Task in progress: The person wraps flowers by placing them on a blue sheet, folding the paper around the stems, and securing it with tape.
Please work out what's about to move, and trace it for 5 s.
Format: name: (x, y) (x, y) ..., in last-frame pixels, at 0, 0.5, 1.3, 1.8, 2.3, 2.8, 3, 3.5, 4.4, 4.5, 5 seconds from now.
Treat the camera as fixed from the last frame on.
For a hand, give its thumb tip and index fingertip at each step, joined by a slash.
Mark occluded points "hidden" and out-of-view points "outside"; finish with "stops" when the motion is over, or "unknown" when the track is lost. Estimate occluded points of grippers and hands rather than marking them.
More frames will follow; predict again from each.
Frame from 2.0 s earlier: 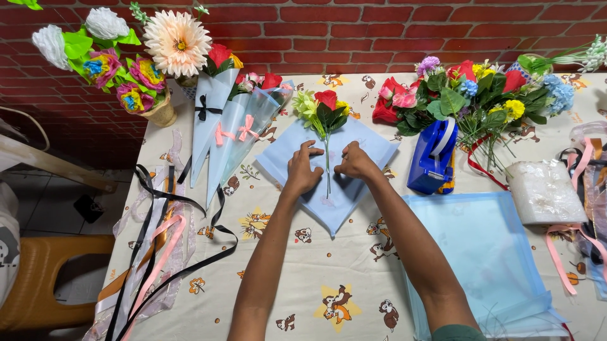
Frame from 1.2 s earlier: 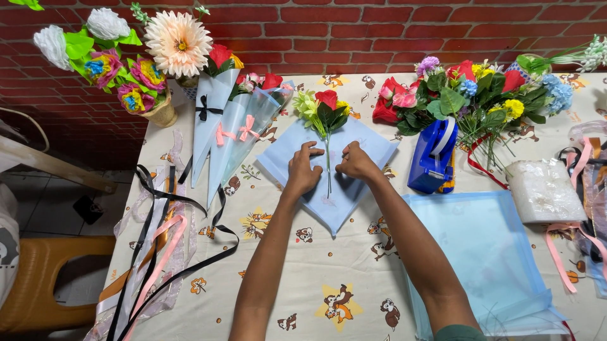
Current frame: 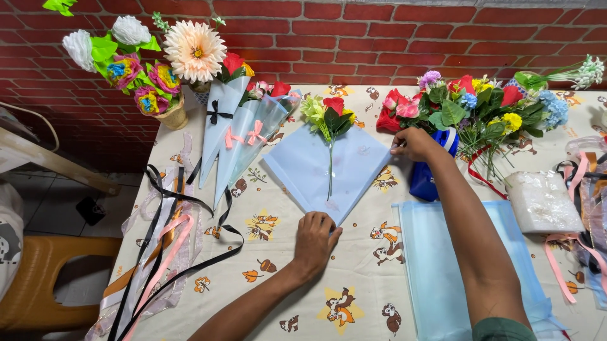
left hand: (341, 228)/(332, 231) (341, 232)/(332, 232) (336, 232)/(330, 237) (336, 233)/(336, 211) (337, 238)/(342, 226) (343, 234)/(340, 234) (339, 227)/(342, 222) (338, 232)/(351, 213) (338, 234)/(360, 204) (338, 234)/(360, 204) (338, 231)/(353, 206)
right hand: (390, 153)/(392, 148) (385, 145)/(390, 149) (379, 148)/(386, 149) (380, 149)/(388, 145) (379, 149)/(389, 146) (379, 150)/(389, 145) (379, 151)/(388, 146) (380, 152)/(389, 147) (376, 170)/(391, 136) (378, 168)/(392, 136) (381, 162)/(391, 136)

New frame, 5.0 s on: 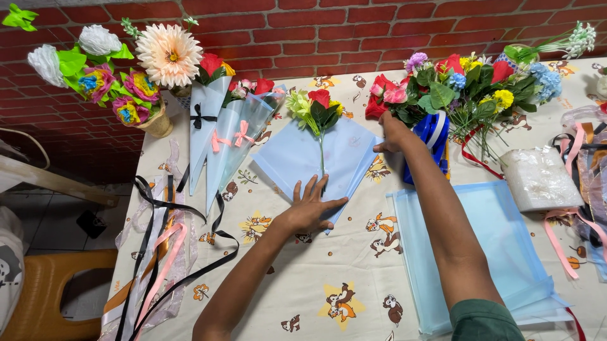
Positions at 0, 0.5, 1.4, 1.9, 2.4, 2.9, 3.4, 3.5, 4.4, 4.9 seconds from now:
piece of clear tape: hidden hidden hidden hidden (431, 169) (431, 170) (435, 176) (433, 184) (346, 207) (339, 208)
left hand: (333, 227)/(347, 199) (330, 237)/(349, 194) (330, 241)/(354, 192) stops
right hand: (373, 151)/(381, 124) (375, 152)/(381, 125) (396, 123)/(400, 119) (444, 165)/(443, 166) (435, 162)/(433, 167) (435, 174)/(435, 176) (437, 178)/(438, 181) (432, 184)/(435, 186) (346, 216)/(343, 206) (339, 214)/(338, 212)

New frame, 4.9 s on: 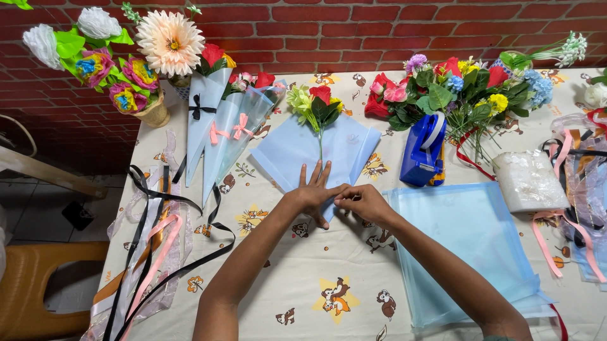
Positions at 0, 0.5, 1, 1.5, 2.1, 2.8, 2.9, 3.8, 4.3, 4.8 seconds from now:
left hand: (328, 234)/(347, 186) (328, 234)/(347, 185) (328, 234)/(347, 185) (328, 233)/(347, 185) (327, 233)/(347, 185) (327, 234)/(348, 185) (327, 234)/(348, 185) (327, 233)/(348, 185) (327, 232)/(350, 187) (335, 249)/(338, 218)
right hand: (335, 205)/(334, 203) (335, 202)/(334, 200) (335, 205)/(335, 200) (339, 206)/(346, 195) (337, 206)/(336, 204) (338, 206)/(335, 205) (338, 205)/(334, 203) (340, 204)/(335, 200) (363, 161)/(364, 151) (361, 155)/(368, 141)

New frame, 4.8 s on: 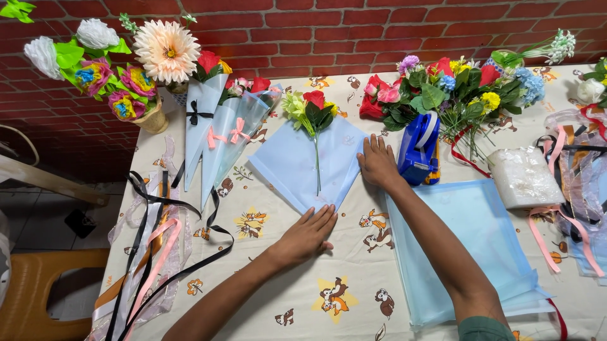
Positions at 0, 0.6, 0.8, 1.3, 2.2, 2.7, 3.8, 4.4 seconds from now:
left hand: (335, 246)/(337, 216) (339, 253)/(336, 223) (340, 243)/(335, 218) (339, 247)/(335, 217) (341, 250)/(334, 214) (339, 251)/(331, 218) (334, 257)/(331, 235) (366, 163)/(369, 151)
right hand: (359, 153)/(366, 140) (355, 156)/(366, 136) (355, 151)/(366, 136) (353, 151)/(375, 122) (368, 151)/(375, 135) (368, 149)/(375, 137) (372, 145)/(375, 141) (374, 144)/(375, 138)

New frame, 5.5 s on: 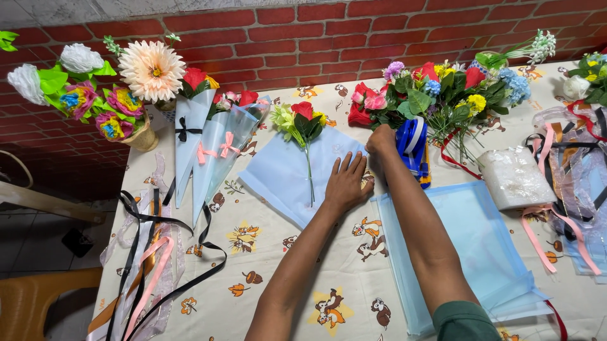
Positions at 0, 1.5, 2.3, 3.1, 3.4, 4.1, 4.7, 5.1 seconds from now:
piece of clear tape: hidden (413, 171) (416, 180) (368, 145) (356, 142) hidden hidden hidden
right hand: (369, 146)/(373, 141) (414, 168)/(414, 173) (414, 181)/(417, 182) (368, 158)/(366, 134) (354, 141)/(354, 139) (355, 148)/(353, 143) (356, 149)/(355, 138) (358, 149)/(363, 136)

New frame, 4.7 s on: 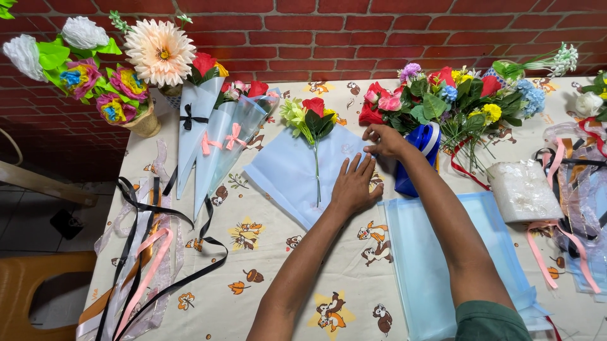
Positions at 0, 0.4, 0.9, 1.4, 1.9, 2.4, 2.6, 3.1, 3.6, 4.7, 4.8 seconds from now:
left hand: (384, 185)/(374, 160) (384, 186)/(375, 160) (384, 187)/(375, 162) (385, 189)/(376, 165) (386, 190)/(376, 168) (386, 191)/(376, 168) (385, 190)/(376, 167) (386, 192)/(376, 165) (385, 189)/(375, 165) (239, 172)/(251, 154) (238, 175)/(250, 156)
right hand: (363, 151)/(363, 139) (365, 151)/(371, 137) (366, 151)/(372, 139) (364, 151)/(371, 142) (363, 150)/(371, 141) (360, 148)/(369, 139) (361, 149)/(370, 138) (360, 146)/(370, 139) (360, 138)/(371, 129) (364, 134)/(368, 127) (358, 144)/(358, 138)

